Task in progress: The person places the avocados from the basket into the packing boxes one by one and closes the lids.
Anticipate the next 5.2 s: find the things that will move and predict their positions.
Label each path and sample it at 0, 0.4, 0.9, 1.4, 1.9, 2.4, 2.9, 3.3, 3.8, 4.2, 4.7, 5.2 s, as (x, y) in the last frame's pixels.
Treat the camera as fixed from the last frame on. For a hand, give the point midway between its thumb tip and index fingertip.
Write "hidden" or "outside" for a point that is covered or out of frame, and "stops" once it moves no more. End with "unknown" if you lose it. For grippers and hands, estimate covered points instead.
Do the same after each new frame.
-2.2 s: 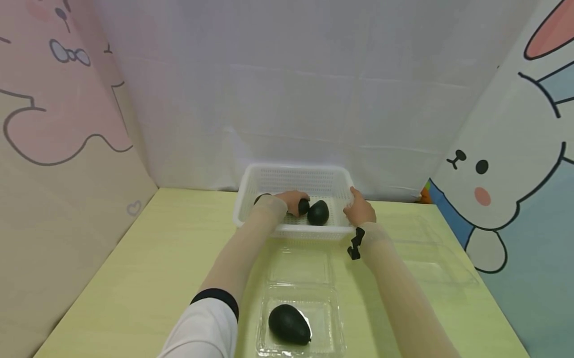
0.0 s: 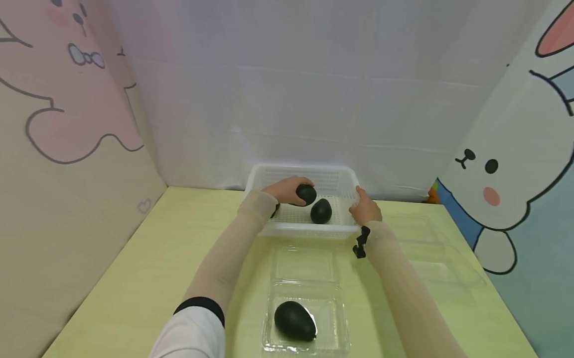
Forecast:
dark green avocado: (306, 194) (308, 195) (311, 197) (316, 200) (318, 206) (320, 212) (323, 223) (325, 231) (327, 239) (328, 245) (329, 252) (330, 261)
left hand: (309, 195) (311, 197) (315, 199) (320, 202) (322, 208) (324, 214) (328, 226) (329, 233) (332, 242) (332, 248) (333, 255) (334, 264)

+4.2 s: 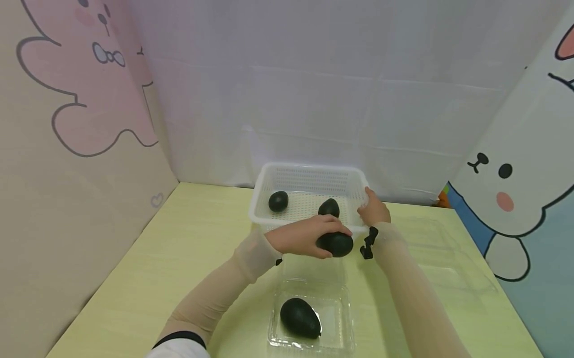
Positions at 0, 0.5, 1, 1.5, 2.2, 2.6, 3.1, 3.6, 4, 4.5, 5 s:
dark green avocado: (335, 244) (336, 251) (337, 260) (338, 267) (340, 278) (340, 283) (338, 287) (337, 292) (336, 298) (336, 304) (335, 307)
left hand: (339, 247) (340, 254) (341, 263) (341, 270) (342, 281) (342, 286) (341, 291) (338, 296) (339, 304) (338, 310) (336, 313)

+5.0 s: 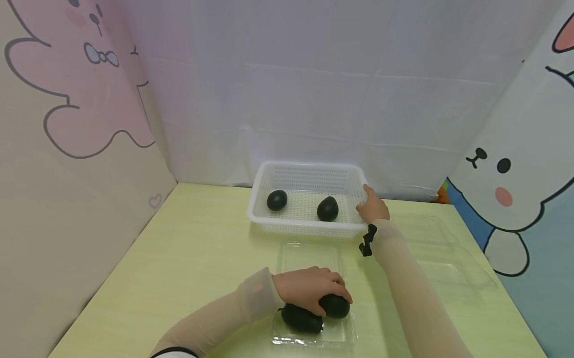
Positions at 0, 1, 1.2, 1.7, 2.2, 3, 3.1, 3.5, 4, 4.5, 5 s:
dark green avocado: (335, 305) (334, 310) (334, 310) (334, 310) (333, 311) (333, 313) (333, 314) (332, 314) (330, 318) stops
left hand: (336, 311) (335, 314) (334, 313) (334, 313) (334, 315) (333, 315) (333, 316) (332, 311) (315, 278) (288, 262) (280, 258)
right hand: (361, 195) (362, 195) (362, 195) (362, 195) (362, 195) (362, 195) (362, 195) (362, 195) (363, 194) (371, 192) (384, 214)

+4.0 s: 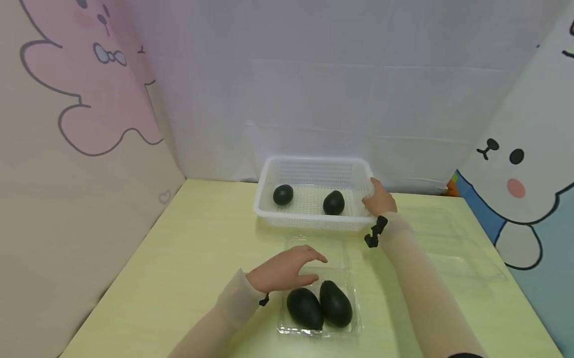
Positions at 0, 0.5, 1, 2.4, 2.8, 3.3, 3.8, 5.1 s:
left hand: (321, 271) (294, 255) (286, 251) (285, 248) (283, 252) (285, 256) (285, 252) (281, 253)
right hand: (369, 188) (377, 185) (390, 208) (348, 248) (347, 250) (348, 258) (350, 255) (358, 261)

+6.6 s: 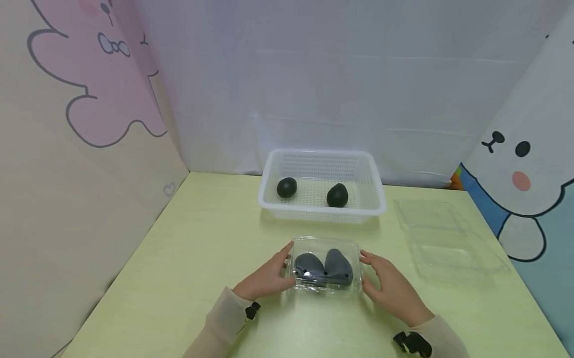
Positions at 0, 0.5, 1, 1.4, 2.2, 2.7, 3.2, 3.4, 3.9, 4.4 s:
left hand: (291, 259) (289, 270) (289, 285) stops

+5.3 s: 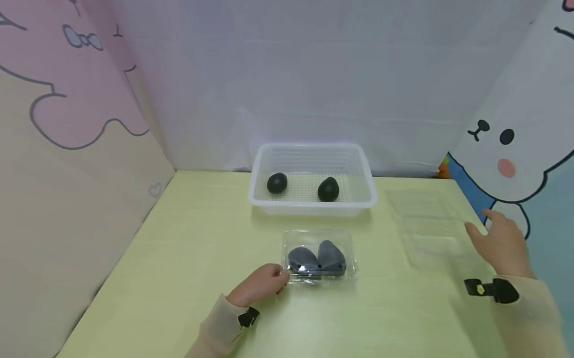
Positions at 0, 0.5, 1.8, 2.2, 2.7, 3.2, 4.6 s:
empty clear plastic clamshell box: (432, 228) (432, 228) (422, 236) (417, 239) stops
left hand: (282, 283) (282, 283) (281, 282) (281, 282) (278, 271) (249, 171) (253, 173)
right hand: (472, 218) (481, 242) (468, 255) (465, 259) (465, 259) (463, 259) (417, 201)

